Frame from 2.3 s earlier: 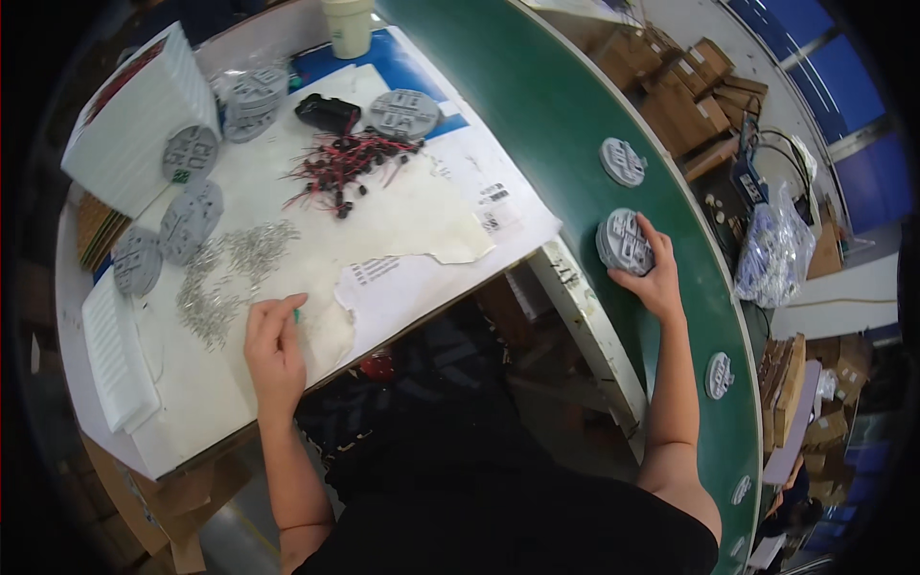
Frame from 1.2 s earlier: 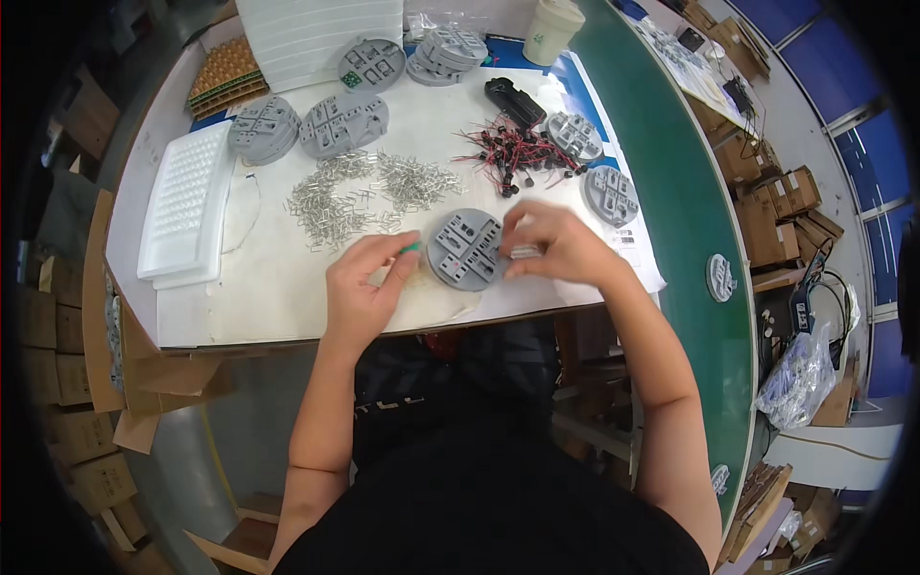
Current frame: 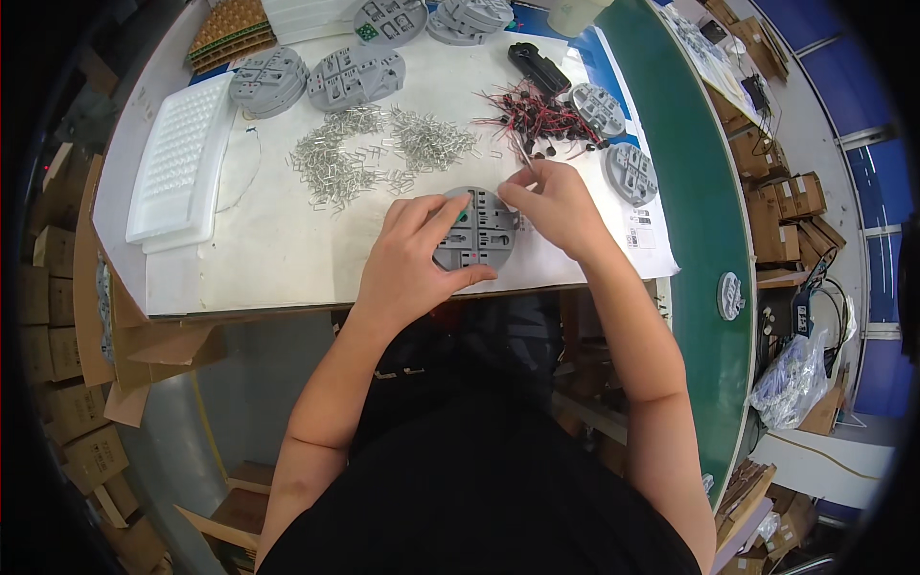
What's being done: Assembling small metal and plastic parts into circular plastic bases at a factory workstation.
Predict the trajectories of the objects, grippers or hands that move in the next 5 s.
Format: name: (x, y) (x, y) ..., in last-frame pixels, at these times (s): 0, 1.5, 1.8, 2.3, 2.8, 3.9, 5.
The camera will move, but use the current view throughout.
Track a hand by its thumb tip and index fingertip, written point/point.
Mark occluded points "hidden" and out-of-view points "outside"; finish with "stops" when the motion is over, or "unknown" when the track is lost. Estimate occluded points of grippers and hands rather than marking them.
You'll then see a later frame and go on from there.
round gray plastic base: (473, 231) (478, 238) (484, 238) (490, 240) (490, 240) (478, 237) (486, 226)
metal tweezers: (526, 161) (493, 258) (507, 243) (604, 161) (579, 227) (523, 234) (503, 227)
small green plastic part: (463, 214) (472, 196) (477, 195) (486, 193) hidden (482, 198) hidden
small black component with red wires: hidden hidden hidden (562, 156) (517, 210) (490, 235) hidden
left hand: (488, 275)/(465, 200) (475, 207)/(470, 187) (481, 209)/(478, 192) (495, 187)/(485, 148) (510, 218)/(509, 210) (476, 244)/(466, 236) (479, 278)/(455, 190)
right hand: (503, 192)/(510, 196) (492, 238)/(494, 213) (506, 220)/(509, 200) (564, 169)/(565, 152) (527, 220)/(527, 207) (518, 225)/(518, 235) (508, 231)/(532, 235)

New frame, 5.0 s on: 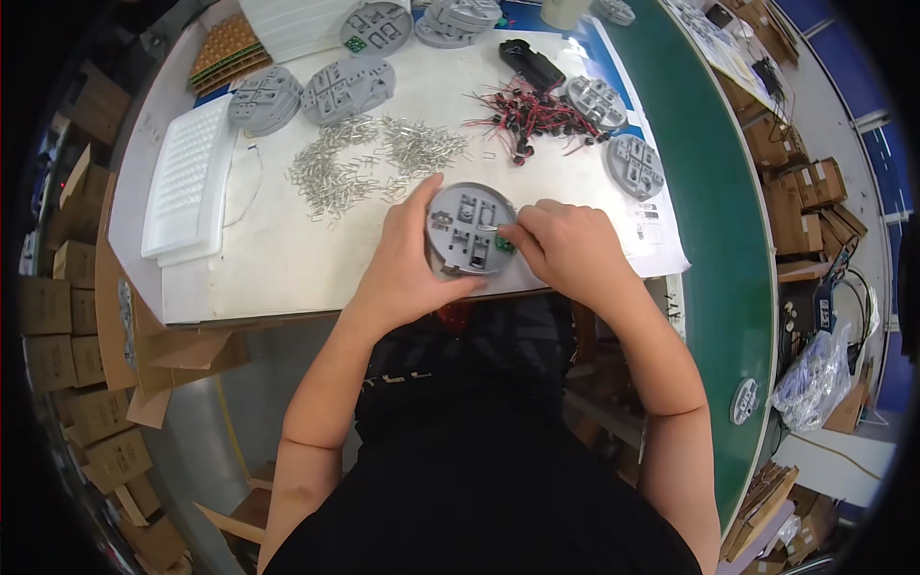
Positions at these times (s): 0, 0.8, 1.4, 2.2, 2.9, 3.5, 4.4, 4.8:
round gray plastic base: (471, 229) (470, 230) (470, 228) (463, 232) (742, 218) (747, 291) stops
round gray plastic base: (634, 167) (634, 167) (634, 167) (634, 167) (634, 167) (559, 190) (461, 230) (461, 231)
metal tweezers: (499, 229) (471, 233) (468, 232) (468, 232) hidden hidden (504, 150) (479, 155)
small green plastic part: hidden hidden hidden hidden (412, 218) (395, 227) (440, 203) (458, 193)
left hand: (476, 281)/(448, 193) (483, 283)/(448, 190) (486, 287)/(451, 190) (482, 276)/(453, 188) (408, 213)/(413, 205) (410, 253)/(401, 209) (470, 273)/(448, 197) (471, 271)/(450, 197)
right hand: (502, 232)/(530, 235) (478, 233)/(505, 242) (474, 233)/(500, 239) (479, 244)/(507, 245) (761, 224)/(764, 229) (593, 236)/(593, 219) (487, 189)/(490, 180) (477, 191)/(481, 167)

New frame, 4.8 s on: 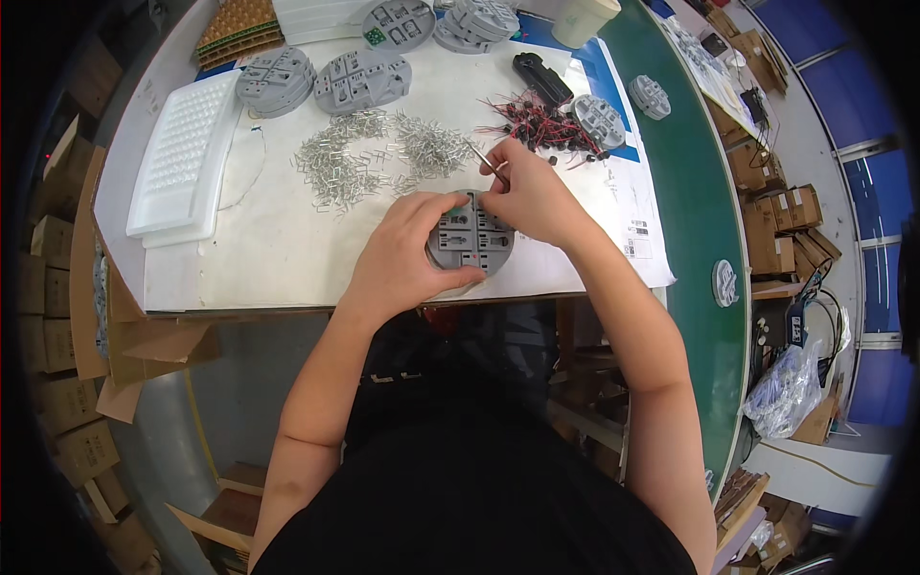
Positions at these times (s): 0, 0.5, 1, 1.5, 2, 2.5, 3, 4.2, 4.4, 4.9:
metal tweezers: (489, 162) (509, 184) (496, 253) (493, 261) (539, 177) (558, 249) (512, 245) (505, 242) (492, 238) (502, 252)
small green plastic part: (469, 197) (452, 213) (447, 205) (473, 199) (487, 199) stops
small black component with red wires: hidden hidden hidden (523, 167) (522, 172) (505, 225) (494, 241) hidden hidden (493, 239)
left hand: (475, 275)/(461, 200) (473, 276)/(458, 201) (469, 259)/(459, 194) (478, 214)/(471, 201) (487, 188)/(485, 153) (495, 229)/(493, 219) (479, 241)/(472, 228) (469, 249)/(463, 242) (469, 243)/(463, 228) (480, 262)/(479, 218)
right hand: (484, 197)/(490, 174) (492, 207)/(493, 191) (497, 234)/(501, 212) (489, 238)/(497, 218) (527, 180)/(533, 167) (508, 236)/(514, 223) (514, 245)/(510, 232) (515, 247)/(509, 239) (514, 245)/(509, 241) (510, 255)/(504, 245)

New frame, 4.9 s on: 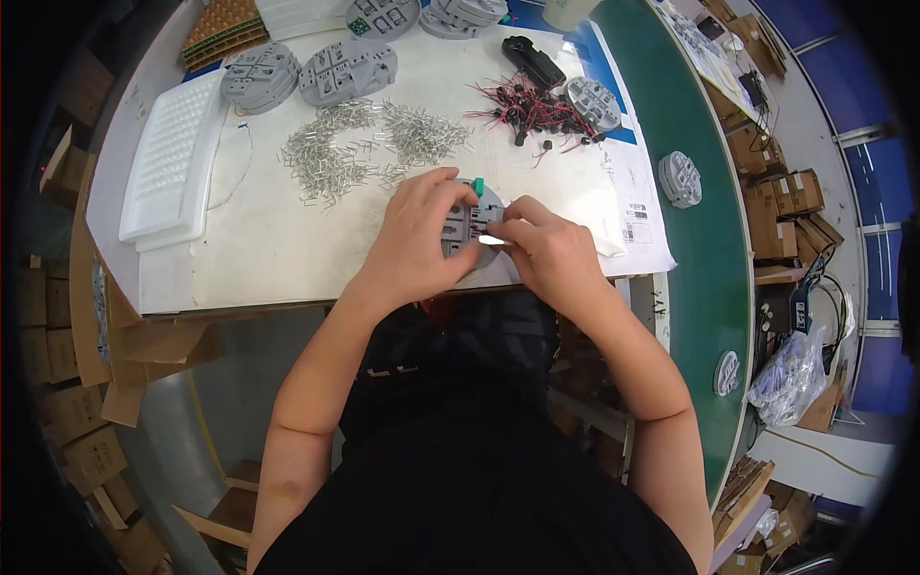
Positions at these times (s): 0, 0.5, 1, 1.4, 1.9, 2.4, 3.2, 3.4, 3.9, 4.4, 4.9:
round gray plastic base: (466, 226) (468, 229) (461, 222) (483, 217) (483, 217) (485, 216) (483, 221) (485, 222) (701, 161) (748, 265) (748, 265)
round gray plastic base: (681, 178) (681, 178) (681, 178) (681, 178) (681, 178) (681, 178) (681, 178) (681, 178) (681, 178) (716, 290) (667, 186)
round gray plastic base: (673, 184) (673, 184) (673, 184) (673, 184) (673, 184) (673, 184) (673, 184) (673, 184) (673, 184) (695, 289) (629, 189)
metal tweezers: (494, 240) (540, 198) (523, 217) (478, 220) (473, 225) (473, 224) (468, 225) (471, 225) (606, 269) (683, 300) (649, 185)
left hand: (473, 251)/(470, 205) (475, 266)/(476, 177) (467, 255)/(445, 188) (470, 276)/(452, 182) (467, 276)/(454, 177) (471, 275)/(459, 175) (472, 277)/(459, 178) (453, 270)/(456, 179) (413, 224)/(426, 195) (385, 219)/(387, 210) (409, 227)/(409, 215)
right hand: (503, 243)/(496, 232) (516, 173)/(473, 205) (529, 214)/(544, 224) (492, 224)/(521, 232) (484, 226)/(510, 233) (485, 222)/(511, 232) (475, 229)/(502, 236) (485, 236)/(507, 235) (693, 161)/(704, 148) (673, 305)/(705, 281) (628, 220)/(636, 163)

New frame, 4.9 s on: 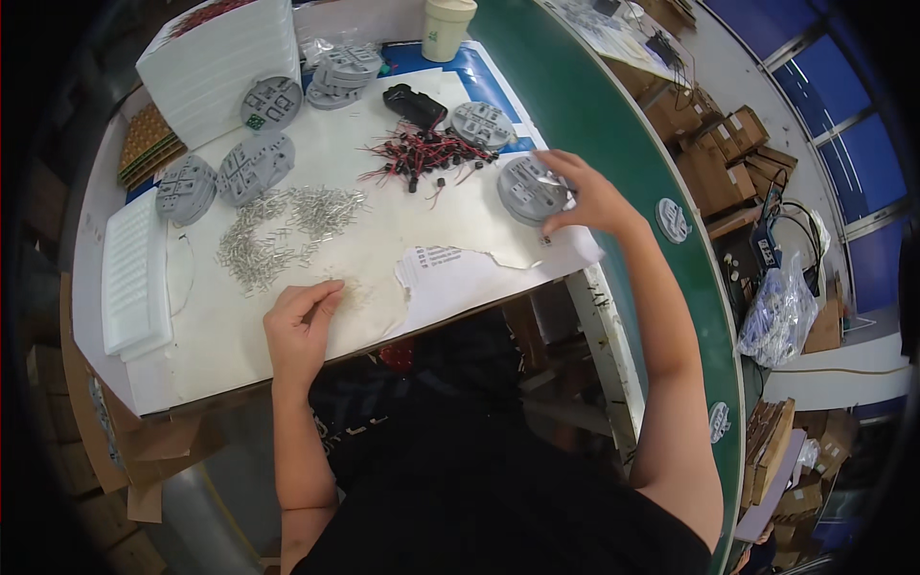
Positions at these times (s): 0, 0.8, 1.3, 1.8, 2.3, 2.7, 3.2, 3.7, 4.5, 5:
round gray plastic base: (535, 187) (375, 269) (357, 288) (356, 289) (351, 292) (354, 292) (352, 291) (358, 288) (356, 288) (375, 287)
metal tweezers: (553, 183) (440, 180) (371, 184) (388, 197) (361, 273) (391, 202) (407, 192) (382, 215) (412, 271) (404, 300)
small green plastic part: hidden (321, 251) (339, 264) (344, 266) (343, 267) (343, 267) (345, 268) (346, 266) (334, 267) (361, 251)
left hand: (334, 296)/(332, 285) (367, 304)/(324, 244) (376, 320)/(340, 250) (385, 320)/(343, 256) (388, 321)/(343, 254) (384, 321)/(343, 256) (387, 320)/(343, 257) (388, 317)/(344, 254) (368, 307)/(334, 255) (363, 258)/(359, 253)
right hand: (543, 223)/(535, 167) (436, 248)/(441, 228) (378, 206)/(385, 193) (382, 245)/(386, 238) (382, 282)/(381, 270) (388, 234)/(388, 230) (385, 226)/(388, 228) (373, 238)/(398, 241) (403, 266)/(386, 239) (400, 285)/(389, 261)

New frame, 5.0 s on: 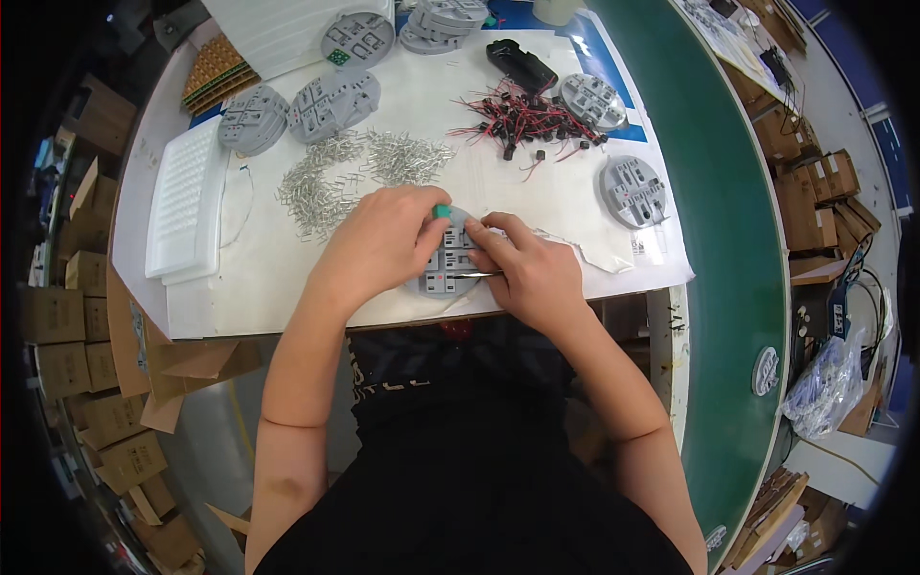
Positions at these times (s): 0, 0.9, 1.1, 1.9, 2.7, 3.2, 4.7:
metal tweezers: (477, 273) (564, 203) (548, 220) (489, 244) (483, 246) (494, 275) (461, 251)
small black component with red wires: hidden (503, 196) (482, 213) (479, 246) (474, 250) (471, 252) hidden
left hand: (442, 220)/(438, 213) (458, 212)/(459, 186) (467, 228)/(476, 218) (450, 250)/(446, 252) (463, 259)/(447, 257) (464, 280)/(442, 202) (464, 303)/(429, 203)
right hand: (476, 256)/(470, 227) (502, 203)/(497, 186) (483, 224)/(478, 198) (495, 251)/(487, 239) (488, 256)/(481, 241) (486, 276)/(492, 268) (464, 253)/(492, 252)

